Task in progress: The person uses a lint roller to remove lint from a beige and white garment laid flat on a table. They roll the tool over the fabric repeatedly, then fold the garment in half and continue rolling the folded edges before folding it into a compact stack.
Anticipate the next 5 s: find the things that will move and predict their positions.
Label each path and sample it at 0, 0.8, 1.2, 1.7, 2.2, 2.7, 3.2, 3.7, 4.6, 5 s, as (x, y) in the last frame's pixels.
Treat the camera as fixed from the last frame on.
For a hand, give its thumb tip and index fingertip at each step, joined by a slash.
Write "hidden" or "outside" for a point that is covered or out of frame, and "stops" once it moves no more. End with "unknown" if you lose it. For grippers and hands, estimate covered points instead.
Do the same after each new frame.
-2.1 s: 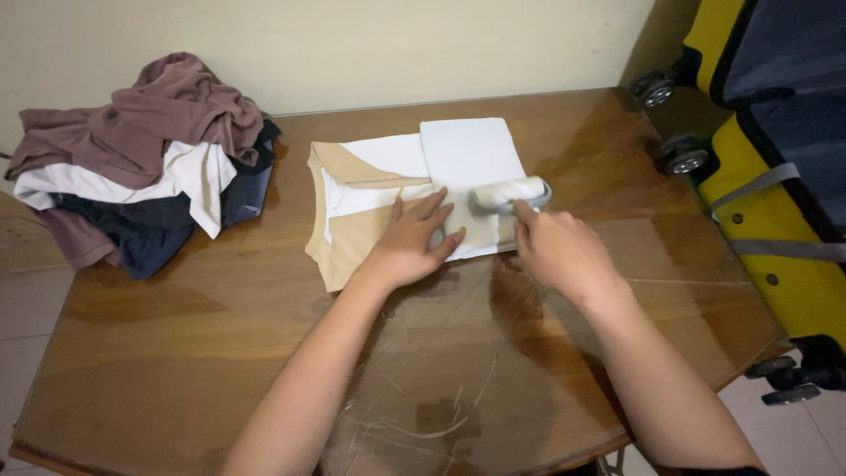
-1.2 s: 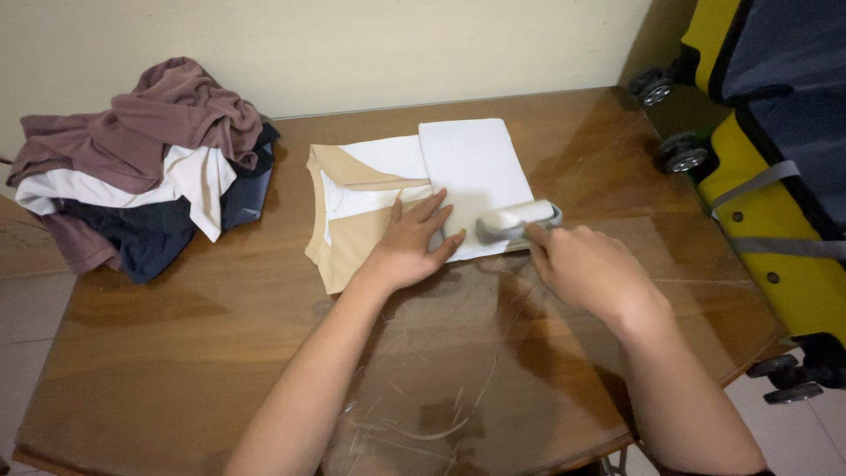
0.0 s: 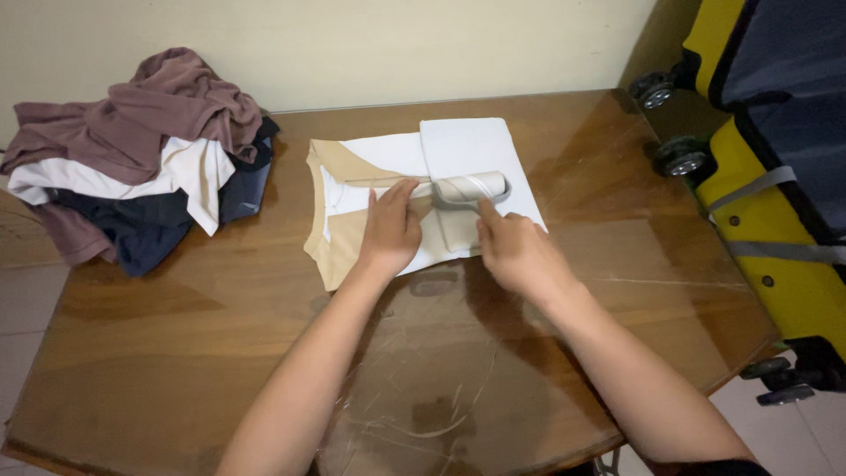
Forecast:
beige and white garment: (422, 197) (422, 197) (422, 197) (422, 197) (418, 196) (426, 202) (468, 199) (430, 206) stops
gray and white lint roller: (476, 196) (485, 227) (484, 223) (575, 146) (583, 133) (581, 143) stops
left hand: (408, 216)/(414, 182) (414, 221)/(416, 191) (417, 221)/(418, 192) (480, 258)/(475, 219) (517, 242)/(508, 230) (527, 236)/(520, 227) (557, 228)/(545, 215) (409, 239)/(390, 216) (380, 257)/(372, 228) (384, 264)/(390, 238)
right hand: (477, 218)/(479, 194) (491, 244)/(486, 223) (492, 249)/(490, 225) (573, 163)/(578, 144) (569, 153)/(585, 126) (503, 146)/(515, 160) (544, 119)/(550, 133) (396, 149)/(409, 155) (416, 241)/(422, 198) (436, 270)/(428, 223)

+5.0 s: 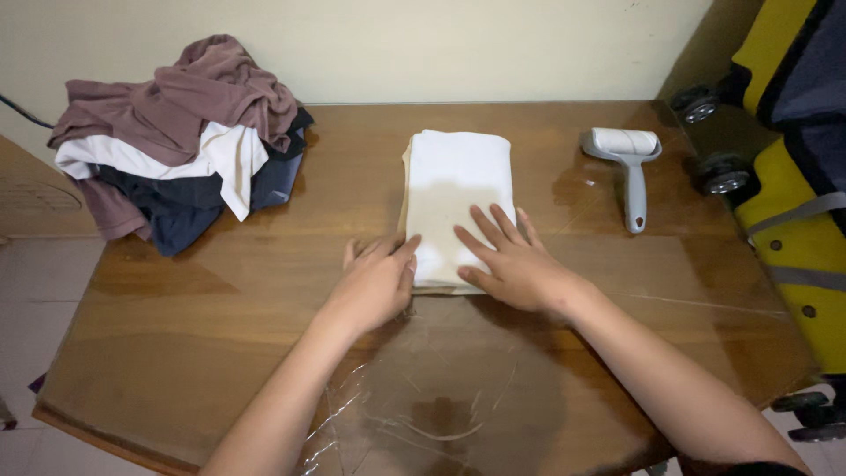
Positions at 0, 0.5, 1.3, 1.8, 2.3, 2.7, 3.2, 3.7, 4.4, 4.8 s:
beige and white garment: (457, 212) (456, 222) (460, 219) (462, 220) (459, 214) (464, 217) (473, 219) stops
gray and white lint roller: (628, 157) (628, 157) (628, 157) (628, 157) (600, 146) (541, 167) (539, 169) (530, 150) (537, 175) (534, 172)
left hand: (409, 264)/(417, 237) (441, 176)/(446, 147) (430, 184)/(417, 161) (470, 226)/(459, 192) (522, 262)/(509, 216) (464, 306)/(476, 248) (490, 284)/(491, 249) (480, 270)/(490, 245) (477, 270)/(483, 242) (451, 249)/(455, 228)
right hand: (461, 273)/(455, 225) (456, 176)/(465, 146) (481, 192)/(505, 157) (546, 169)/(570, 154) (590, 173)/(622, 144) (540, 190)/(544, 170) (540, 186)/(541, 168) (531, 166)/(529, 162) (549, 193)/(543, 179) (532, 193)/(532, 171)

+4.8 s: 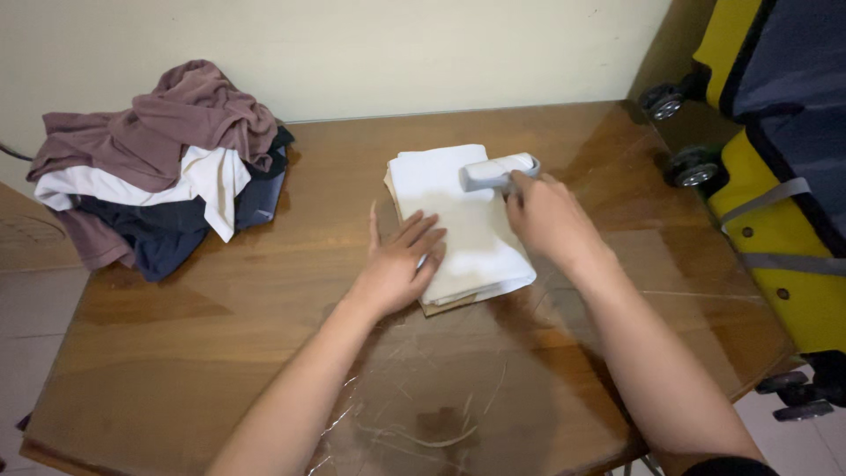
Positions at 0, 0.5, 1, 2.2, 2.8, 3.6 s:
gray and white lint roller: (505, 178) (471, 167) (465, 161) (477, 187) (440, 201) (420, 171)
left hand: (438, 255)/(440, 235) (430, 251)/(433, 227) (429, 249)/(433, 227) (422, 245)/(426, 224) (390, 236)/(375, 207) (388, 235)/(375, 209)
right hand: (512, 198)/(511, 176) (474, 196)/(476, 168) (473, 182)/(474, 163) (494, 205)/(486, 198) (450, 222)/(451, 215) (437, 184)/(431, 184)

